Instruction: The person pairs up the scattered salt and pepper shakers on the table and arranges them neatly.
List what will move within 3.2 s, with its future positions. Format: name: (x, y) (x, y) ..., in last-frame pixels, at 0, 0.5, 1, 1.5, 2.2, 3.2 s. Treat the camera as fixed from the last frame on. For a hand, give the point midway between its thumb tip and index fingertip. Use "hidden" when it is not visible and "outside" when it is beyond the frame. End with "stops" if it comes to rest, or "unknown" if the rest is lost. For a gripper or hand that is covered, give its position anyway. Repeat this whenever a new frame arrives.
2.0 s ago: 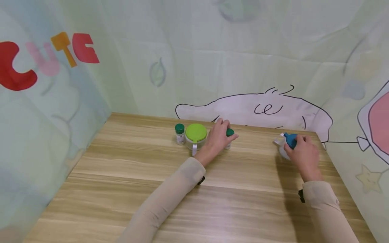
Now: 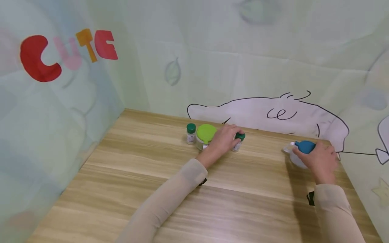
seasoning jar with blue lid: (302, 153) (303, 153) (292, 149) (275, 151) (258, 149) (252, 146)
right hand: (297, 146) (298, 146) (286, 140) (265, 142) (248, 142) (243, 142)

